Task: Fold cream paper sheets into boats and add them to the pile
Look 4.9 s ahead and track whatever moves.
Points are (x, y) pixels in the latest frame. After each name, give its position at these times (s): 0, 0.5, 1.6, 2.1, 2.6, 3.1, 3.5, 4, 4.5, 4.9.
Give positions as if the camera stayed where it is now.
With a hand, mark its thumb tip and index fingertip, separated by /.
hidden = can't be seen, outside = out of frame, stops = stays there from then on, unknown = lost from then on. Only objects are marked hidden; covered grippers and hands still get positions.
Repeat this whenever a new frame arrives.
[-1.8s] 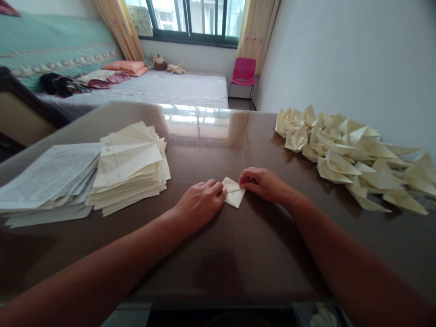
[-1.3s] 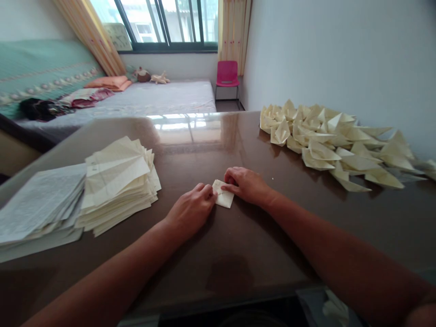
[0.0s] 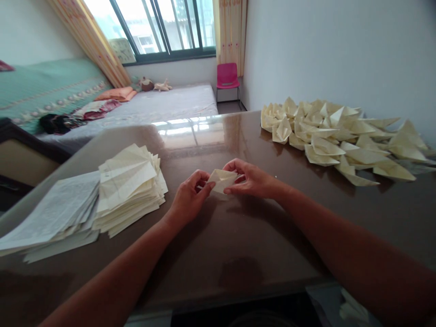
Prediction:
cream paper boat: (223, 182) (225, 192) (224, 187) (225, 186) (224, 187) (223, 188) (222, 187) (222, 189) (221, 186) (219, 175)
left hand: (215, 184)/(211, 184) (216, 197)/(218, 198) (216, 189)/(220, 176) (221, 198)/(227, 190) (217, 202)/(222, 196) (207, 203)/(212, 201) (214, 196)/(213, 195) (217, 193)/(213, 193) (212, 187)/(214, 184) (212, 181)/(207, 172)
right hand: (225, 193)/(225, 176) (232, 192)/(226, 190) (232, 185)/(230, 182) (229, 187)/(221, 188) (240, 195)/(234, 192) (243, 197)/(241, 198) (231, 188)/(231, 183) (236, 190)/(233, 190) (230, 188)/(232, 185) (225, 179)/(229, 179)

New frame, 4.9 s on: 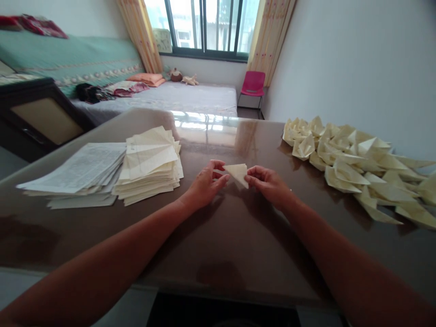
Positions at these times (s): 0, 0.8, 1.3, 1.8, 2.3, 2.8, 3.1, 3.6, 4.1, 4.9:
cream paper boat: (238, 174) (234, 181) (233, 184) (236, 187) (239, 187) (238, 194) stops
left hand: (229, 177)/(226, 168) (235, 183)/(237, 174) (231, 189)/(239, 179) (234, 193)/(245, 180) (239, 192)/(244, 176) (230, 190)/(235, 185) (231, 192)/(238, 192) (233, 199)/(237, 199) (234, 206)/(242, 201) (235, 205)/(242, 203)
right hand: (243, 178)/(245, 179) (236, 187)/(230, 174) (233, 190)/(229, 182) (236, 195)/(230, 182) (239, 187)/(237, 190) (246, 190)/(243, 188) (248, 194)/(245, 192) (243, 194)/(246, 193) (243, 189)/(242, 188) (247, 198)/(239, 192)

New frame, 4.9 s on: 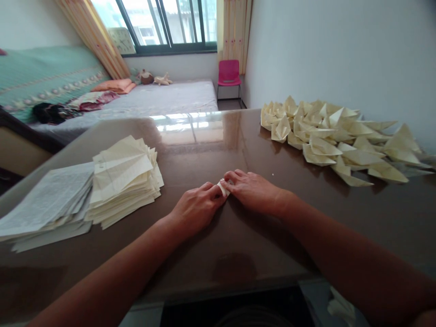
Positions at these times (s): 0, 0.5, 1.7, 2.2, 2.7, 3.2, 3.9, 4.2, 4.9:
cream paper boat: (223, 188) (225, 186) (221, 188) (217, 173) (218, 166) (211, 171) (217, 176) (220, 175) (222, 184)
left hand: (219, 203)/(227, 199) (216, 203)/(227, 200) (214, 183)/(215, 184) (205, 171)/(203, 174) (207, 173)/(206, 170) (211, 175)/(208, 170) (217, 181)/(213, 179) (212, 188)/(211, 172) (214, 194)/(216, 197)
right hand: (230, 193)/(222, 188) (225, 189)/(222, 176) (220, 182)/(224, 185) (227, 166)/(230, 166) (227, 161)/(232, 161) (225, 164)/(229, 164) (219, 182)/(222, 177) (227, 186)/(223, 172) (229, 185)/(227, 182)

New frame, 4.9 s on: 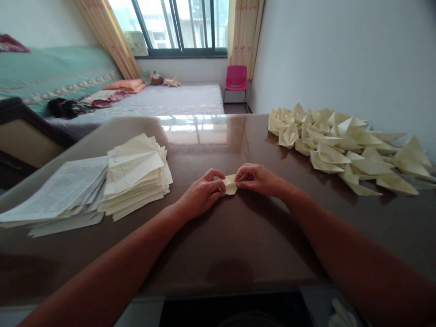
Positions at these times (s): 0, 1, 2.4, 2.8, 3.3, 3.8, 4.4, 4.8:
cream paper boat: (230, 184) (234, 172) (405, 137) outside hidden hidden hidden hidden
cream paper sheet: (133, 163) (133, 163) (133, 163) (133, 163) (133, 163) (133, 163) (133, 163) (110, 168)
left hand: (223, 194)/(224, 196) (221, 175)/(218, 163) (220, 180)/(221, 178) (220, 180)/(221, 179) (211, 176)/(219, 178) (214, 177)/(223, 178) (222, 183)/(224, 183) (159, 169)/(156, 154)
right hand: (238, 185)/(235, 182) (235, 174)/(234, 175) (398, 138)/(396, 133) outside unknown

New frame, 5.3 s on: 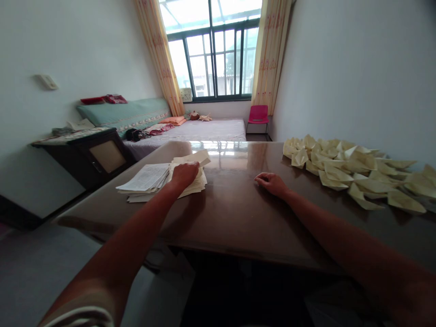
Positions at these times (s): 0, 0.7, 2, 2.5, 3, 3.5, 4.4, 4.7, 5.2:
cream paper sheet: (193, 161) (257, 180) (252, 189) (250, 188) (249, 186) (252, 186) (251, 183) (249, 186) (255, 193)
left hand: (199, 169)/(198, 171) (246, 190)/(246, 182) (242, 180)/(244, 179) (248, 187)/(255, 185) (254, 194)/(257, 186) (251, 194)/(253, 187) (241, 184)/(240, 185) (248, 188)/(247, 190) (247, 193)/(248, 196)
right hand: (256, 179)/(255, 181) (263, 183)/(268, 191) (260, 177)/(258, 178) (259, 176)/(259, 178) (259, 177)/(256, 176) (266, 193)/(260, 190) (262, 185)/(263, 187) (256, 189)/(257, 192) (262, 189)/(260, 193)

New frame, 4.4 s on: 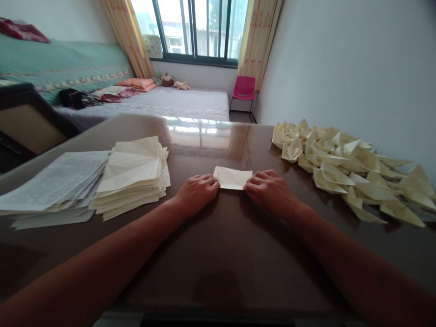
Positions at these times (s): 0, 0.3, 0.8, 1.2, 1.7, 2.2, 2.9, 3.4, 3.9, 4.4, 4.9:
cream paper sheet: (232, 178) (230, 182) (236, 192) stops
left hand: (219, 190)/(219, 190) (228, 199)/(227, 198) (228, 208)/(228, 208) (217, 204)/(222, 206) (217, 200)/(219, 203) (228, 210)/(233, 200) (231, 209)/(237, 199) (229, 211)/(234, 200) (225, 208)/(224, 204) (225, 204)/(222, 205) (227, 197)/(230, 179)
right hand: (248, 192)/(248, 193) (240, 201)/(241, 202) (249, 203)/(245, 206) (241, 185)/(246, 188) (238, 185)/(248, 189) (239, 186)/(244, 184) (240, 194)/(233, 188) (249, 207)/(242, 197) (258, 205)/(253, 203) (248, 198)/(241, 188) (245, 193)/(242, 189)

